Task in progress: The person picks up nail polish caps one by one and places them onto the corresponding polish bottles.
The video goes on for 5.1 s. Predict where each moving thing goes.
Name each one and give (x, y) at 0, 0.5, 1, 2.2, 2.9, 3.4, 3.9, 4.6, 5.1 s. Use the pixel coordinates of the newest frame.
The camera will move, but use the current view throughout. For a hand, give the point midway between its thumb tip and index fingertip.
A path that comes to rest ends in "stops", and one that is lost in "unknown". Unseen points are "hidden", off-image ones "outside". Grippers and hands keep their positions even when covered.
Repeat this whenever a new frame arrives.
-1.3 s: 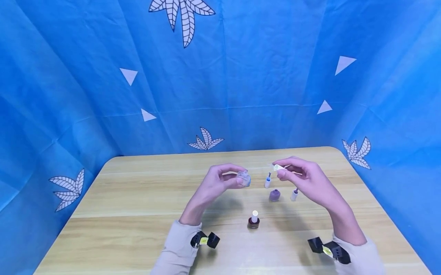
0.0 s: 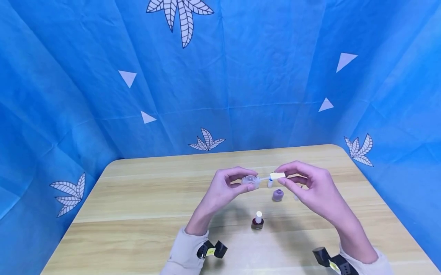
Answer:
white cap with clear brush: (278, 176) (273, 180) (272, 179) (269, 178) (267, 180) stops
right hand: (275, 178) (271, 182) (273, 180) (272, 180) (270, 181) stops

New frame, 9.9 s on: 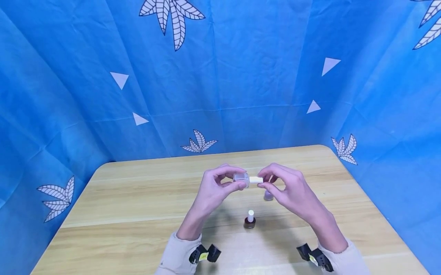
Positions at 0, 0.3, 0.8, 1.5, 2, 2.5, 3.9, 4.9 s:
clear nail polish bottle: (241, 179) (241, 179) (242, 180) (240, 178) (240, 178) (241, 178) (240, 177) (248, 185)

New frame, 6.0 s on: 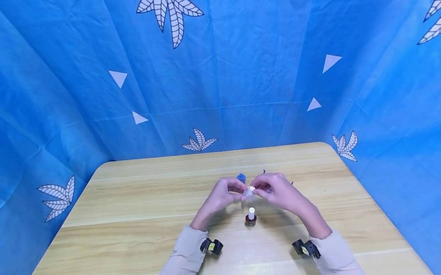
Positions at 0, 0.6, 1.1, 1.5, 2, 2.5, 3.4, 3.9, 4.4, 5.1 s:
clear nail polish bottle: (248, 196) (248, 205) (247, 209) stops
white cap with clear brush: (251, 190) (250, 200) (249, 204) stops
left hand: (244, 196) (244, 206) (243, 210) (242, 210) (242, 197) (247, 190) (260, 189) (262, 189) (264, 193) (267, 193)
right hand: (249, 191) (248, 201) (247, 204) (248, 203) (256, 193) (267, 186) (287, 176) (290, 184) (287, 188) (288, 194)

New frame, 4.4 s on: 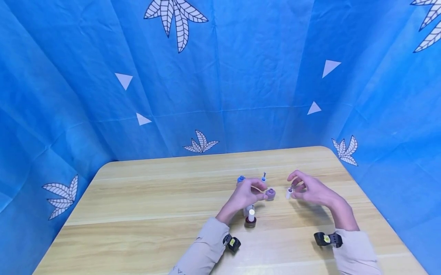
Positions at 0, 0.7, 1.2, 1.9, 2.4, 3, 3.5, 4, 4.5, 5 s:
purple nail polish bottle: (269, 195) (271, 195) (271, 194) (266, 193) (255, 183) (247, 180) (245, 178) (245, 180) stops
white cap with purple brush: (289, 194) (290, 193) (289, 193) (289, 190) (284, 186) (280, 178) (278, 176) (277, 178) stops
left hand: (265, 194) (267, 195) (268, 196) (263, 193) (255, 184) (249, 179) (245, 177) (246, 179) stops
right hand: (287, 190) (288, 195) (287, 197) (286, 192) (282, 189) (278, 182) (277, 179) (275, 181) stops

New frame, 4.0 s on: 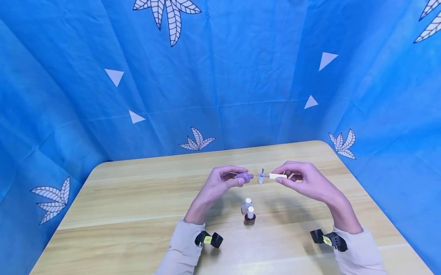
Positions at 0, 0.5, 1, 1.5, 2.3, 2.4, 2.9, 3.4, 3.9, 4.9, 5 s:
white cap with purple brush: (277, 176) (277, 178) (276, 179) (273, 177) (271, 172) (271, 172) (268, 173) (267, 174) (265, 175) stops

